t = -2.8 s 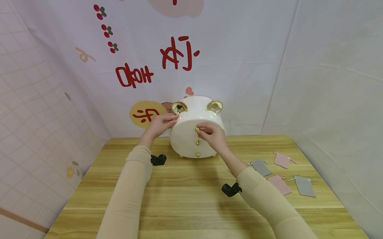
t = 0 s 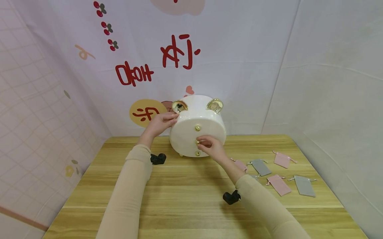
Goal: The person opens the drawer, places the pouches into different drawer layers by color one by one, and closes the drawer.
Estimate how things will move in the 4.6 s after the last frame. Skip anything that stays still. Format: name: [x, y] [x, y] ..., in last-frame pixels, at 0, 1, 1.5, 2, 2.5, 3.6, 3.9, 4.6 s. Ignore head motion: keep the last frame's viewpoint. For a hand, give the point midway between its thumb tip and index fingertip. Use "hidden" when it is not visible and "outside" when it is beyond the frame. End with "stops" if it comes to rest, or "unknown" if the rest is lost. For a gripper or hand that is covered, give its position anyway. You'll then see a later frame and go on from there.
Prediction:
white middle drawer with gold knob: [197, 141] [197, 143] [198, 146] [199, 150] [200, 154] [200, 158] stops
right hand: [197, 143] [198, 146] [198, 152] [199, 160] [201, 165] [201, 172] [201, 172] [213, 171]

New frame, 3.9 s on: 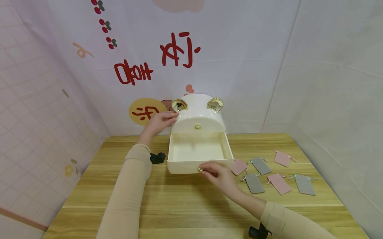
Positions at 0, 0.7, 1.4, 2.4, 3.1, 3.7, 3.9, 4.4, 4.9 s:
gray drawstring pouch: [254, 184] [254, 184] [254, 184] [254, 184] [254, 184] [255, 185] [255, 185] [255, 185] [254, 175]
right hand: [201, 172] [213, 171] [244, 166] [252, 171] [252, 176] [251, 178] [251, 178] [251, 176] [254, 166]

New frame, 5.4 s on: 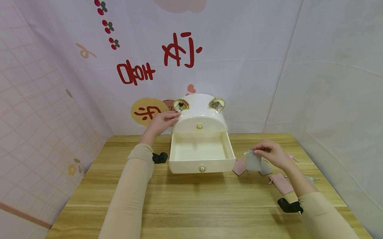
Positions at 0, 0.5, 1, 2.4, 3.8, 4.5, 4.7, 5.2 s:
gray drawstring pouch: [253, 161] [246, 149] [229, 145] [196, 154] stops
right hand: [255, 152] [248, 139] [229, 135] [197, 135] [239, 140] [256, 146] [256, 149] [257, 155]

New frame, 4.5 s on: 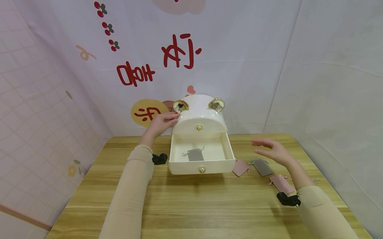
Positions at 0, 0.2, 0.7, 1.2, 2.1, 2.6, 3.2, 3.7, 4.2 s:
gray drawstring pouch: [262, 167] [262, 167] [262, 167] [262, 167] [262, 168] [262, 168] [261, 168] [262, 167] [259, 159]
right hand: [255, 147] [256, 150] [257, 156] [257, 160] [257, 161] [257, 161] [256, 161] [259, 158] [258, 149]

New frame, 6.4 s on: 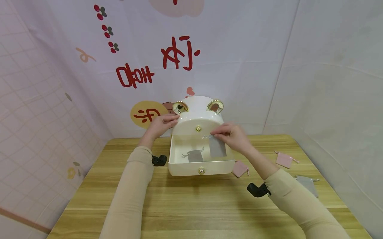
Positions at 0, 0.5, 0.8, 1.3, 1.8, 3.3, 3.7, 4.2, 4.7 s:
gray drawstring pouch: [218, 147] [211, 156] stops
right hand: [214, 135] [216, 135] [223, 136] [242, 144] [268, 151] [305, 174] [306, 177] stops

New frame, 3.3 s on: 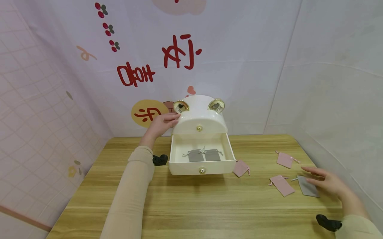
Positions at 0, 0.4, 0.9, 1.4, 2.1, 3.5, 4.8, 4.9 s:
gray drawstring pouch: [308, 187] [308, 187] [308, 187] [308, 188] [308, 187] [275, 158] [220, 143] [217, 145]
right hand: [306, 175] [308, 178] [306, 179] [306, 180] [307, 178] [276, 149] [220, 133] [217, 134]

